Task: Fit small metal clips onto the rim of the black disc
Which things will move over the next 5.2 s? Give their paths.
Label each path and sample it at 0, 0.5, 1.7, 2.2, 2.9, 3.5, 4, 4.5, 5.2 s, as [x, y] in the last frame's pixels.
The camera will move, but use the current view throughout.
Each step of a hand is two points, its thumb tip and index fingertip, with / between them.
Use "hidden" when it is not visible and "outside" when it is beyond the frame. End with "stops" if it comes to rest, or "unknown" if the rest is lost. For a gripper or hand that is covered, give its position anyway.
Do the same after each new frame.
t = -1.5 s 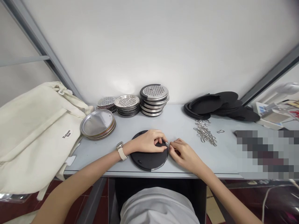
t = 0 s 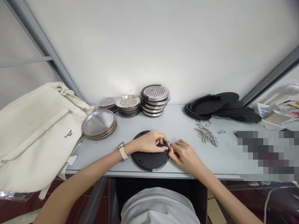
left hand: [165, 149]/[168, 145] [166, 149]/[167, 144] [168, 150]/[170, 145] [168, 150]/[170, 144] [168, 150]/[168, 145] [167, 150]/[173, 139] [169, 151]/[172, 142] stops

